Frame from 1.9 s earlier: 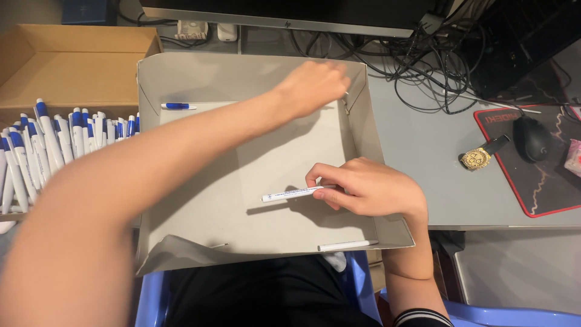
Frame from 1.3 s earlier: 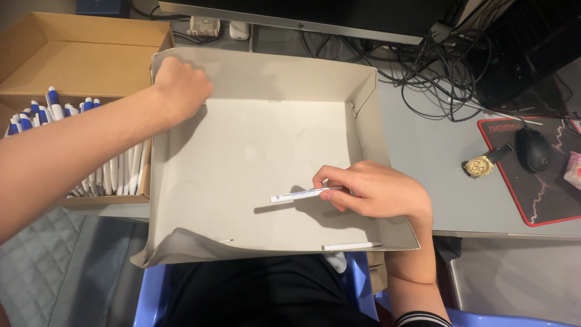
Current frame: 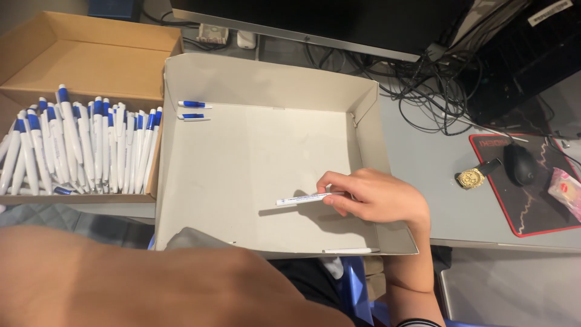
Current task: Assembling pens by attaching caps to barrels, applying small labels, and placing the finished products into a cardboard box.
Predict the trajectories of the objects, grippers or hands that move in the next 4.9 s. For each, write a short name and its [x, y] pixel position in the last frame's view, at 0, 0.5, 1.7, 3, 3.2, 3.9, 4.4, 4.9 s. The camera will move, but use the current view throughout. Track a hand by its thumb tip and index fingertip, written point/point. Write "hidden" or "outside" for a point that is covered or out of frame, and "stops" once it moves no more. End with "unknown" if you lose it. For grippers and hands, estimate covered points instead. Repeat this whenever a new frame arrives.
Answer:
white printed pen barrel: [307, 199] [308, 196] [301, 197] [319, 188] [319, 188] [321, 188] stops
thin white ink refill: hidden hidden [284, 202] [289, 190] [279, 191] [218, 233] hidden hidden
left hand: outside/[310, 323] [286, 213]/[282, 195] [268, 199]/[255, 208] [272, 193]/[262, 191] [258, 190]/[248, 192] [200, 224]/[200, 226] [187, 233]/[191, 249] [289, 201]/[295, 192]
right hand: [328, 198]/[324, 197] [331, 196]/[325, 198] [291, 209]/[288, 199] [308, 190]/[307, 192] [312, 191]/[308, 190] [320, 193]/[310, 193] [323, 192]/[312, 184] [317, 190]/[312, 181]

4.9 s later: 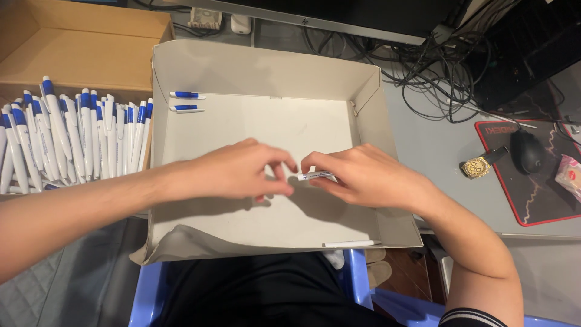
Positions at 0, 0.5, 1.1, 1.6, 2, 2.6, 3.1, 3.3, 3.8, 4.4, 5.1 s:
white printed pen barrel: [320, 175] [324, 181] [336, 219] [339, 237] [342, 238] [355, 239] stops
small metal pen spring: hidden hidden [282, 113] [282, 106] [282, 101] stops
white pen with blue cap: hidden hidden hidden hidden hidden [123, 147] [123, 147] [123, 147] [122, 146] [120, 130] [131, 63]
left hand: [286, 194]/[293, 185] [285, 173]/[285, 177] [272, 109]/[268, 108] [268, 94]/[269, 100] [275, 99]/[268, 97] [174, 38]/[177, 38] [128, 100]/[107, 102] [122, 99]/[109, 103] [131, 102]/[120, 101] [126, 87]/[121, 82] [79, 34]/[81, 44]
right hand: [316, 181]/[311, 172] [322, 188]/[313, 179] [340, 222]/[337, 218] [348, 235]/[345, 228] [349, 246]/[350, 232] [342, 217]/[344, 221] [341, 218]/[338, 226] [338, 218]/[338, 224] [333, 218]/[333, 217] [333, 219]/[333, 217] [331, 208]/[321, 202]

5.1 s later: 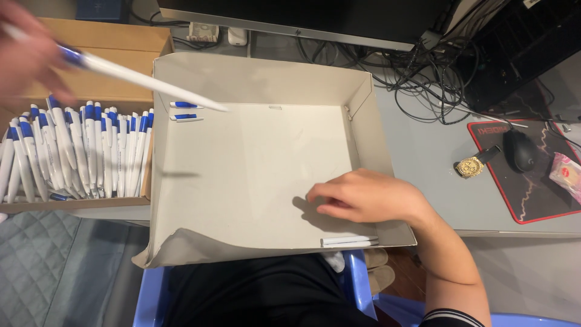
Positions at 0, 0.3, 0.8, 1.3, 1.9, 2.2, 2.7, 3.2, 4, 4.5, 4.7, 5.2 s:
white pen with blue cap: [127, 74] [268, 166] [288, 182] [289, 181] [289, 182] [289, 182] [290, 179] [289, 177] [291, 181] [291, 182] [292, 183] [292, 177]
left hand: [78, 49]/[79, 58] [221, 164]/[221, 158] [253, 190]/[254, 180] [254, 190]/[263, 177] [258, 191]/[267, 187] [257, 190]/[253, 201] [256, 184]/[263, 187] [259, 189]/[268, 175] [257, 185]/[271, 182] [256, 182]/[274, 174] [256, 181]/[274, 174] [263, 198]/[272, 174]
right hand: [323, 208]/[313, 203] [318, 198]/[307, 175] [325, 187]/[338, 202] [330, 177]/[349, 201] [327, 177]/[351, 194] [327, 176]/[350, 194] [330, 174]/[341, 191] [329, 172]/[341, 191] [328, 179]/[331, 189] [325, 184]/[330, 187] [324, 186]/[329, 186] [330, 175]/[337, 192]

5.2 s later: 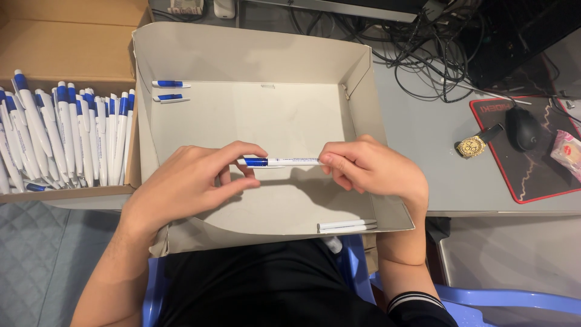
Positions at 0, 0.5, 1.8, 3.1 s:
left hand: [255, 185]/[263, 158] [252, 176]/[261, 171] [246, 165]/[240, 196] [248, 170]/[254, 174]
right hand: [325, 158]/[333, 177] [325, 160]/[334, 177] [323, 173]/[323, 168] [323, 165]/[324, 172]

